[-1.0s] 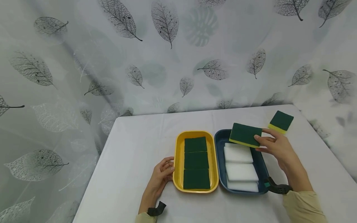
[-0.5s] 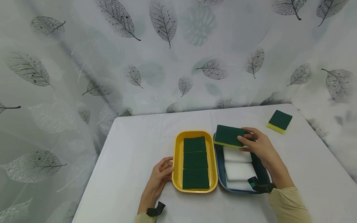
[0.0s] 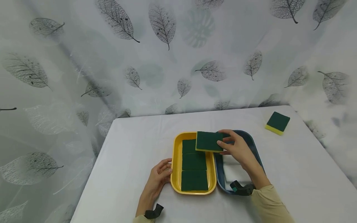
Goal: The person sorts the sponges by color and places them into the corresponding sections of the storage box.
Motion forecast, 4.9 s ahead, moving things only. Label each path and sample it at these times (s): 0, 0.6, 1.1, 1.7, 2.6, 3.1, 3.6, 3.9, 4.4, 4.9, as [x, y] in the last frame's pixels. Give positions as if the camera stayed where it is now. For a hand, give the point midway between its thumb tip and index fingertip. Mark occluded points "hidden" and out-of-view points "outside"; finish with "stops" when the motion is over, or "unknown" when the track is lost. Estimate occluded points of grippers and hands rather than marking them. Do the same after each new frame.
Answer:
green and yellow sponge: [210, 142] [196, 145] [192, 147] stops
right hand: [220, 136] [206, 140] [202, 142] [201, 140] [200, 143] [202, 140] [211, 133] [222, 126] [244, 118] [263, 115]

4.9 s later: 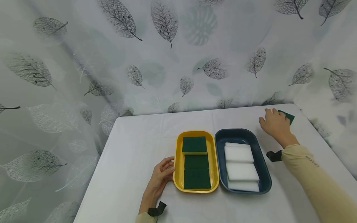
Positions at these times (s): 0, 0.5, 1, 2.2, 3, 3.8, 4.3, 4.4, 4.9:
green and yellow sponge: [286, 117] [285, 116] [284, 117] [284, 118] [281, 118] [268, 120] [252, 125] [248, 127] [229, 141]
right hand: [266, 114] [274, 118] [276, 120] [287, 123] [288, 123] [277, 124] [259, 129] [255, 130] [236, 145]

